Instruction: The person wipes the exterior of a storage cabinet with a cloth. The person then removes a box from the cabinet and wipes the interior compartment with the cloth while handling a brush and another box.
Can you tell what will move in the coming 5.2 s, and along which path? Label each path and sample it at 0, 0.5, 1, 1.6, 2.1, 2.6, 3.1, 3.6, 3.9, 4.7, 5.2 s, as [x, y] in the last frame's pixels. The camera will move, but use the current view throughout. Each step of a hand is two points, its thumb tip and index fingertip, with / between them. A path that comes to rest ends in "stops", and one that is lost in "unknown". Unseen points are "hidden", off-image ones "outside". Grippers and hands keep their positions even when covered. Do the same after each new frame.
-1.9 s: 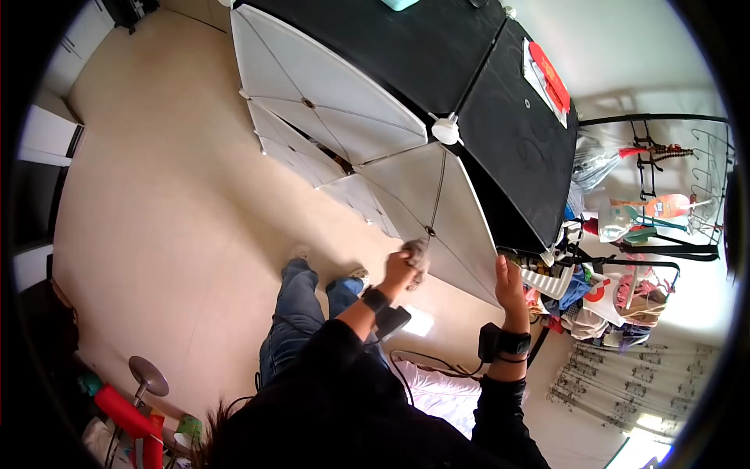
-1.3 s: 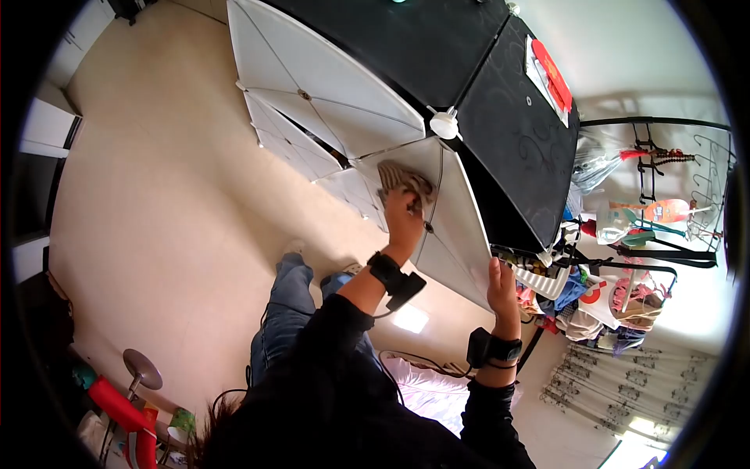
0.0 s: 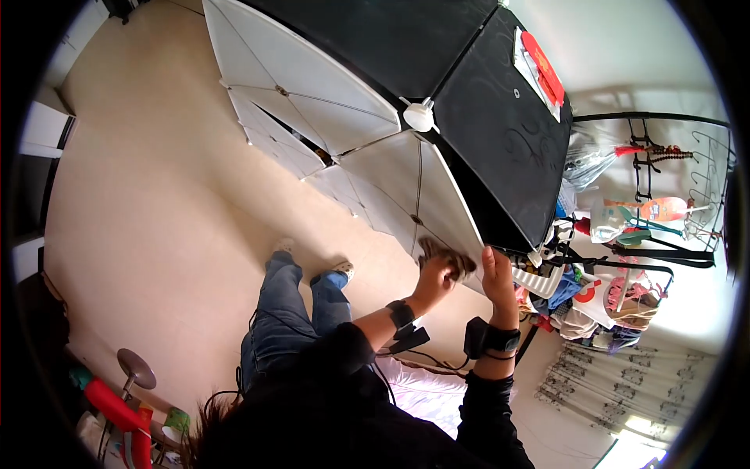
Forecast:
brown striped cloth: [448, 259] [347, 162] [366, 183] [420, 276] [348, 161] [408, 240] [407, 294] [387, 231] [418, 256] [458, 223] [203, 240]
white cabinet door panel: [417, 219] [415, 213] [402, 206] [390, 213] [389, 219] [395, 215] [394, 209] [399, 206] [402, 203] [439, 195] [469, 246]
left hand: [453, 274]/[455, 270] [360, 181]/[354, 172] [381, 200]/[377, 194] [418, 283]/[418, 278] [365, 171]/[353, 162] [416, 252]/[416, 246] [398, 292]/[401, 278] [393, 237]/[392, 230] [423, 266]/[422, 260] [441, 233]/[450, 210] [183, 250]/[186, 225]
right hand: [486, 247]/[485, 264] [489, 244]/[489, 259] [487, 252]/[488, 272] [491, 248]/[493, 271] [487, 253]/[486, 273] [489, 255]/[484, 273] [492, 245]/[496, 264] [489, 249]/[487, 269] [488, 252]/[479, 260] [490, 240]/[490, 242] [475, 281]/[487, 276]

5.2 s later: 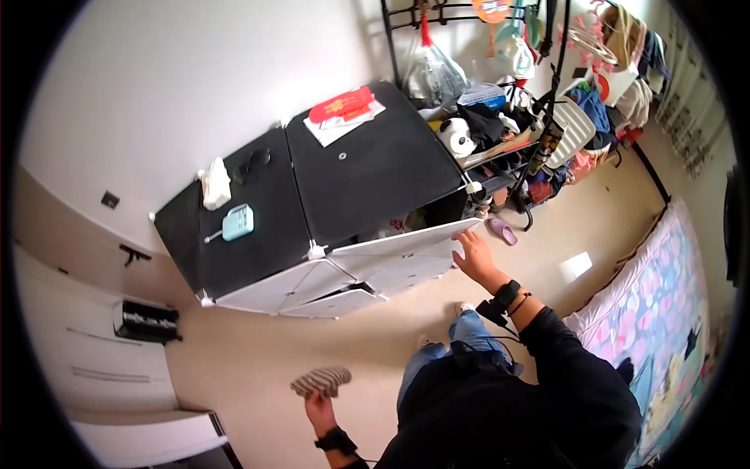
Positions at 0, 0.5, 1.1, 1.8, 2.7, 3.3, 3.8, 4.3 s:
brown striped cloth: [321, 381] [370, 366] [411, 346] [352, 383] [227, 351] [152, 275] [143, 272] [154, 270]
white cabinet door panel: [404, 257] [396, 237] [390, 237] [390, 237] [390, 237] [390, 237] hidden hidden
left hand: [315, 392]/[308, 382] [360, 383]/[356, 375] [407, 362]/[398, 355] [338, 398]/[336, 388] [222, 361]/[219, 349] [145, 282]/[141, 277] [137, 267]/[140, 261] [139, 273]/[150, 264]
right hand: [455, 252]/[456, 242] [441, 233]/[438, 217] [450, 246]/[446, 239] [420, 296]/[420, 289] [256, 324]/[255, 322] [206, 293]/[202, 289] [172, 299]/[170, 290] [159, 274]/[160, 259]

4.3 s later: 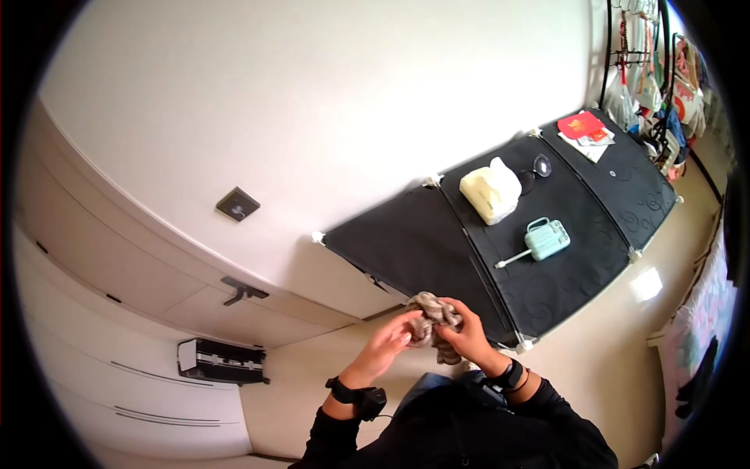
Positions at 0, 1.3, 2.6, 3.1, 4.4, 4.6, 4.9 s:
brown striped cloth: [435, 322] [341, 211] [444, 243] [485, 343] [477, 278] [503, 336] [483, 352]
left hand: [407, 334]/[416, 313] [310, 349]/[316, 353] [312, 343]/[318, 348] [296, 320]/[300, 323] [330, 243]/[333, 227] stops
right hand: [439, 327]/[439, 302] [343, 222]/[343, 201] [444, 244]/[447, 235] [478, 351]/[496, 340] [468, 290]/[475, 272] [496, 348]/[505, 335] [468, 368]/[485, 352]

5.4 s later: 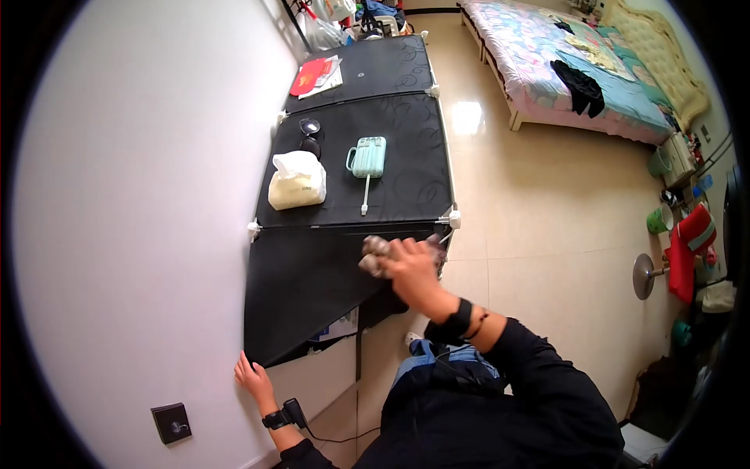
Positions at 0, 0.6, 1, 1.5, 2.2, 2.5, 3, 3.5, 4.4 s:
brown striped cloth: [389, 256] [486, 276] [436, 258] [416, 278] [435, 344] [443, 376] [431, 354] [391, 339] [348, 342]
blue and white Mayshel fan box: [340, 326] [340, 326] [340, 326] [340, 326] [340, 327] [340, 327] [361, 313] [369, 317] [391, 314]
left hand: [255, 366]/[241, 353] [257, 389]/[240, 375] [300, 405]/[292, 393] [315, 415]/[307, 406] [326, 333]/[297, 315] [317, 321]/[295, 300] [330, 354]/[308, 326] [360, 367]/[340, 340] [335, 346]/[322, 332]
right hand: [394, 269]/[385, 262] [496, 267]/[489, 258] [436, 235]/[429, 234] [415, 260]/[402, 261] unknown

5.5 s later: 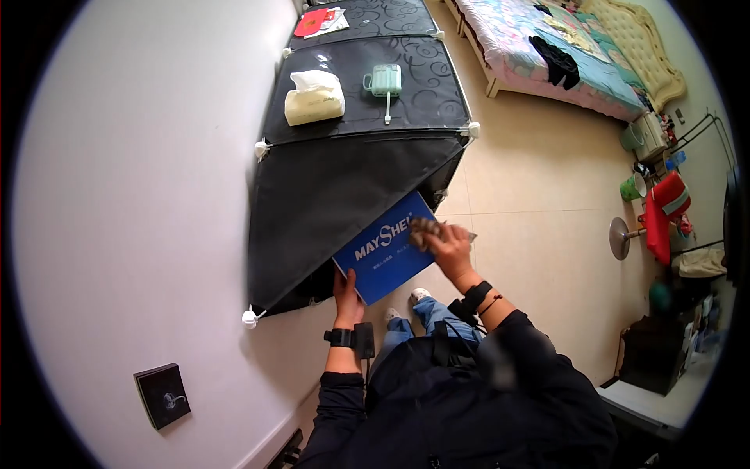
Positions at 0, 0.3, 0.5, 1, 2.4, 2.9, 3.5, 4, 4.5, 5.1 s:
brown striped cloth: [427, 233] [428, 236] [394, 258] [491, 214] [382, 258] [473, 209] [410, 226] [460, 269] [547, 298] [585, 126]
blue and white Mayshel fan box: [388, 249] [382, 247] [389, 238] [388, 243] [394, 248] [391, 247] [394, 253] [398, 252] [471, 273] [461, 113]
left hand: [351, 270]/[344, 258] [344, 264]/[340, 252] [342, 264]/[345, 253] [342, 263]/[336, 250] [353, 278]/[342, 262] [353, 274]/[336, 259] [358, 280]/[342, 263] [365, 283]/[353, 267] [426, 360]/[403, 288] [419, 243]/[337, 114]
right hand: [435, 242]/[427, 234] [422, 251]/[415, 239] [377, 293]/[358, 292] [490, 220]/[487, 206] [383, 270]/[371, 261] [478, 219]/[474, 201] [408, 240]/[399, 232] [461, 251]/[449, 233] [564, 272]/[546, 248] [612, 109]/[591, 68]

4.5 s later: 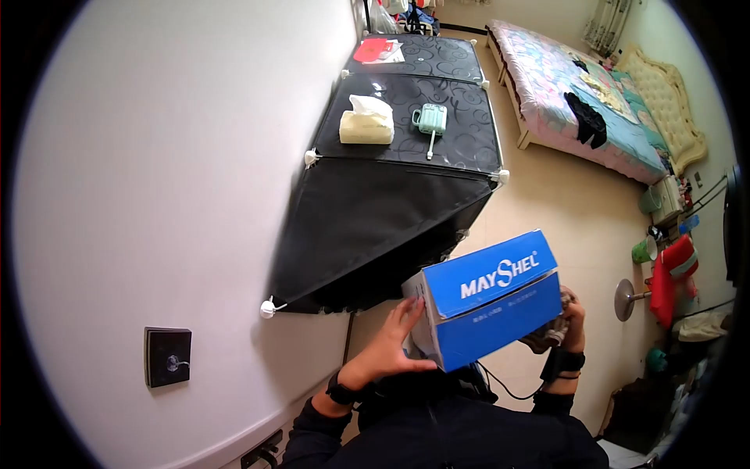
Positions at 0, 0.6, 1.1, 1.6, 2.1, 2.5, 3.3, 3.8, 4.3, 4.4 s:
brown striped cloth: [547, 332] [595, 181] [562, 124] [563, 136] [546, 143] [537, 144] [541, 151] [527, 218] [407, 293] [401, 295]
blue and white Mayshel fan box: [484, 299] [497, 158] [478, 114] [475, 118] [471, 113] [461, 114] stops
left hand: [433, 368]/[424, 301] [452, 256]/[408, 141] [471, 192]/[425, 110] [463, 177]/[413, 108] [469, 169]/[417, 103] [456, 164]/[409, 111] [457, 180]/[419, 126] [404, 238]/[407, 249] [414, 308]/[401, 286] [397, 309]/[391, 293]
right hand: [565, 309]/[552, 287] [619, 167]/[606, 132] [573, 111]/[571, 109] [577, 127]/[570, 120] [557, 128]/[556, 122] [547, 127]/[546, 124] [551, 138]/[549, 132] [548, 207]/[531, 196] [420, 283]/[409, 277] [415, 285]/[406, 278]

